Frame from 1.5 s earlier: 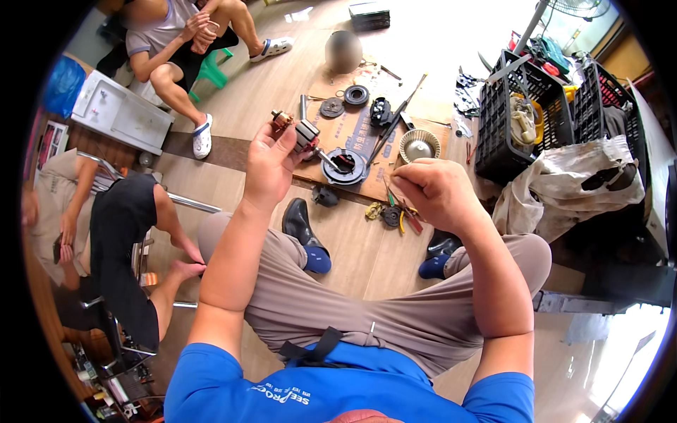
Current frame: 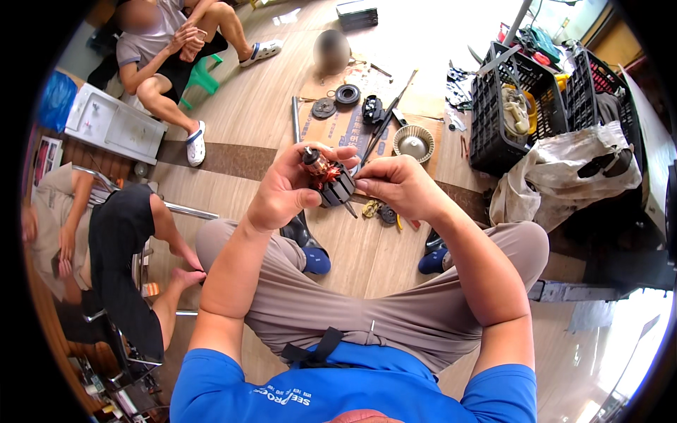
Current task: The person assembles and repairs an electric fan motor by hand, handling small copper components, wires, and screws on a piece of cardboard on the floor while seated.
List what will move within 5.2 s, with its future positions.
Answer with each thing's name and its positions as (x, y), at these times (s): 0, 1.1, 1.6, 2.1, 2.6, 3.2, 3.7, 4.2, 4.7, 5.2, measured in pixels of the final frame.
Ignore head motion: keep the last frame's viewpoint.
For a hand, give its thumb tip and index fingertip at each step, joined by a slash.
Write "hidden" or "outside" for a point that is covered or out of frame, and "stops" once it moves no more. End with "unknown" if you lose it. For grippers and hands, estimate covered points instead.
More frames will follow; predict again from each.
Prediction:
motor rotor with copper windings: (334, 185) (342, 183) (318, 145) (300, 145) (332, 173) (321, 162) (336, 180) (338, 179) (320, 165) (337, 171)
thin copper wire: (354, 183) (378, 162) (380, 177) (412, 161) (353, 174) (345, 174) (377, 157) (382, 161) (394, 153) (405, 148)
left hand: (320, 202)/(330, 148) (336, 199)/(344, 157) (320, 155)/(307, 127) (274, 148)/(294, 116) (314, 189)/(325, 137) (287, 158)/(328, 128) (312, 172)/(340, 137) (324, 175)/(341, 142) (306, 138)/(336, 135) (316, 146)/(345, 153)
right hand: (358, 184)/(354, 184) (390, 168)/(392, 164) (392, 189)/(396, 185) (423, 164)/(426, 161) (355, 185)/(349, 179) (351, 182)/(348, 180) (389, 163)/(392, 164) (393, 169)/(397, 167) (404, 159)/(409, 158) (413, 148)/(421, 150)

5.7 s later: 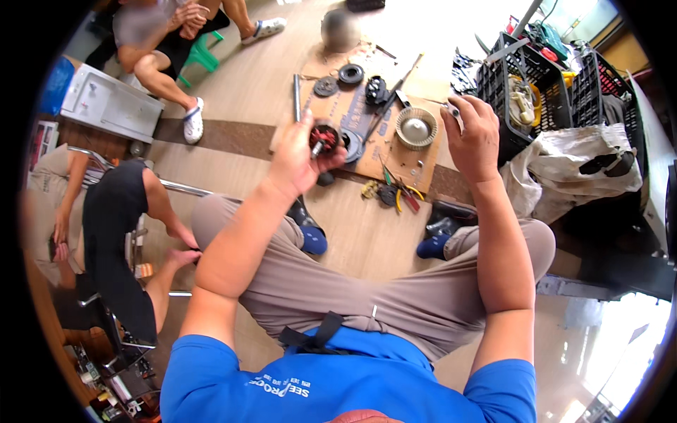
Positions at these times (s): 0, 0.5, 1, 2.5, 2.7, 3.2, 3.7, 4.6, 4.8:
motor rotor with copper windings: (325, 139) (305, 122) (299, 129) (338, 129) (340, 129) (345, 134) (355, 140) stops
yellow-handled cutting pliers: (404, 194) (404, 194) (401, 192) (393, 149) (386, 147) (383, 141) stops
left hand: (306, 114)/(329, 122) (286, 105)/(303, 101) (284, 112)/(294, 106) (324, 112)/(332, 90) (343, 129)/(340, 96) (356, 137)/(350, 104) (366, 151)/(362, 110) stops
right hand: (447, 113)/(453, 99) (424, 217)/(428, 213) (408, 195)/(409, 193) (400, 137)/(374, 142) (397, 139)/(370, 145) (384, 158)/(380, 147) (384, 159)/(392, 133) stops

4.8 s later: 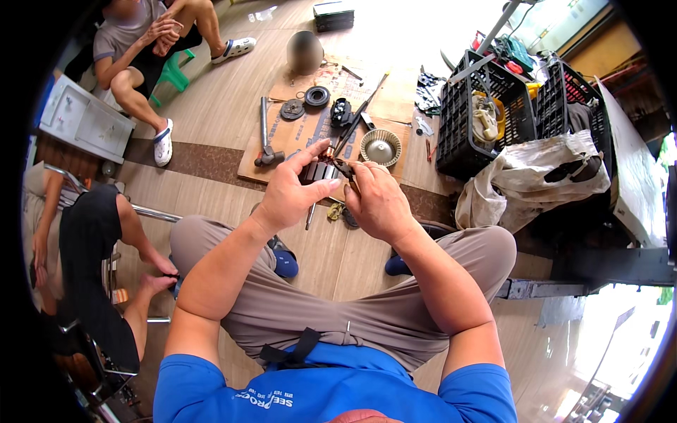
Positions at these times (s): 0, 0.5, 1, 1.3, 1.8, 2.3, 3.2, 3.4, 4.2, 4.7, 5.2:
motor rotor with copper windings: (319, 173) (321, 174) (320, 175) (321, 175) (323, 178) (323, 176) (313, 182) (309, 183) (320, 195) (313, 183) (313, 211)
yellow-handled cutting pliers: (348, 172) (349, 173) (349, 174) (348, 172) (348, 173) (346, 173) (336, 189) (340, 197) (372, 206) (384, 211) (384, 211)
left hand: (333, 182)/(329, 143) (333, 184)/(327, 148) (334, 185)/(327, 144) (334, 185)/(325, 144) (337, 188)/(325, 145) (336, 187)/(327, 149) (325, 188)/(316, 162) (322, 190)/(311, 161) (326, 204)/(327, 167) (321, 195)/(315, 162) (322, 210)/(319, 196)
right hand: (349, 189)/(355, 166) (351, 188)/(357, 166) (350, 186)/(356, 167) (349, 188)/(355, 167) (351, 190)/(355, 167) (350, 186)/(355, 168) (338, 197)/(343, 189) (346, 206)/(351, 202) (371, 208)/(374, 199) (335, 174)/(323, 193) (500, 90)/(468, 102)

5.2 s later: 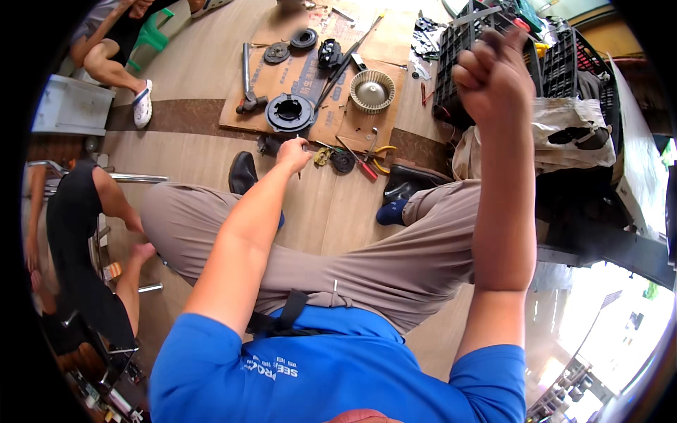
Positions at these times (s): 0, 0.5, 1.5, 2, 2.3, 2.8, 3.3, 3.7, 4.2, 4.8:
thin copper wire: hidden hidden hidden (190, 66) (208, 75) hidden hidden hidden (295, 41) (280, 59)
left hand: (309, 156)/(305, 140) (300, 162)/(299, 150) outside (134, 63)/(138, 73) unknown
right hand: (514, 29)/(476, 36) (565, 73)/(534, 65) (356, 104)/(360, 102) (407, 95)/(412, 95) (456, 94)/(468, 100) (492, 127)/(494, 129) (527, 138)/(527, 138) (496, 165)/(510, 131) (295, 55)/(292, 45) (296, 75)/(297, 72)

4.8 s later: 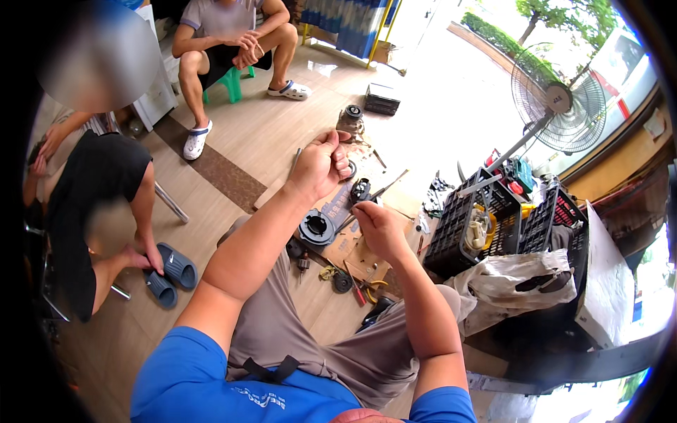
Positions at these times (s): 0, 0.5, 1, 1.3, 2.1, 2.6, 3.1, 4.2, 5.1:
thin copper wire: (352, 197) (361, 198) (376, 201) (384, 202) (383, 215) (380, 216) (385, 219) (398, 214) (391, 214)
left hand: (332, 131)/(348, 136) (361, 148)/(373, 156) (377, 175)/(374, 185) (382, 192)/(377, 205) (383, 218)/(377, 229) (374, 221)/(373, 223) (374, 224)/(378, 224) (375, 212)/(373, 211) (370, 211)/(368, 212)
right hand: (356, 211)/(355, 209) (362, 206)/(357, 204) (378, 213)/(380, 211) (387, 208)/(390, 206) (388, 219)/(388, 216) (385, 222)/(386, 218) (386, 223)/(389, 221) (408, 214)/(411, 216) (404, 217)/(409, 218)

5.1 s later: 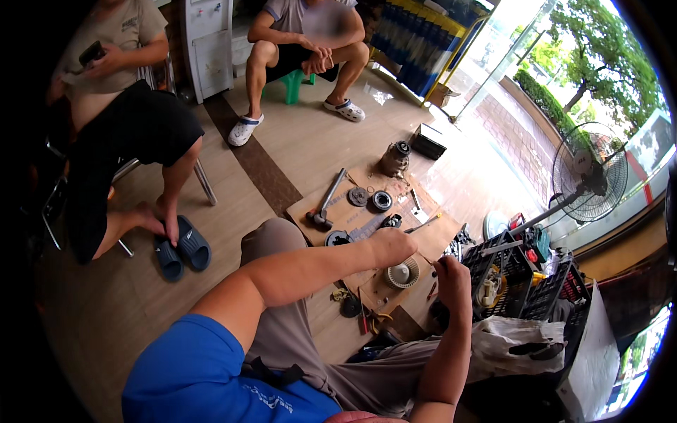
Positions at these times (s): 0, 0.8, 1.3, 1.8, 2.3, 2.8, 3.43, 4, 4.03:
thin copper wire: (425, 257) (429, 262) (422, 264) (435, 258) (430, 246) (425, 242) (422, 239) (412, 225) (411, 228)
left hand: (405, 250)/(403, 249) (409, 256)/(407, 255) (408, 267)/(409, 266) (423, 262)/(421, 262) (421, 243)/(421, 248) (416, 236)/(418, 244) (417, 229)/(417, 239) (410, 213)/(414, 222) (410, 210)/(414, 220)
right hand: (437, 263)/(440, 265) (442, 267)/(447, 268) (426, 266)/(430, 268) (433, 264)/(433, 264) (437, 256)/(438, 252) (429, 250)/(431, 247) (424, 248)/(426, 241) (406, 248)/(413, 230) (406, 248)/(413, 231)

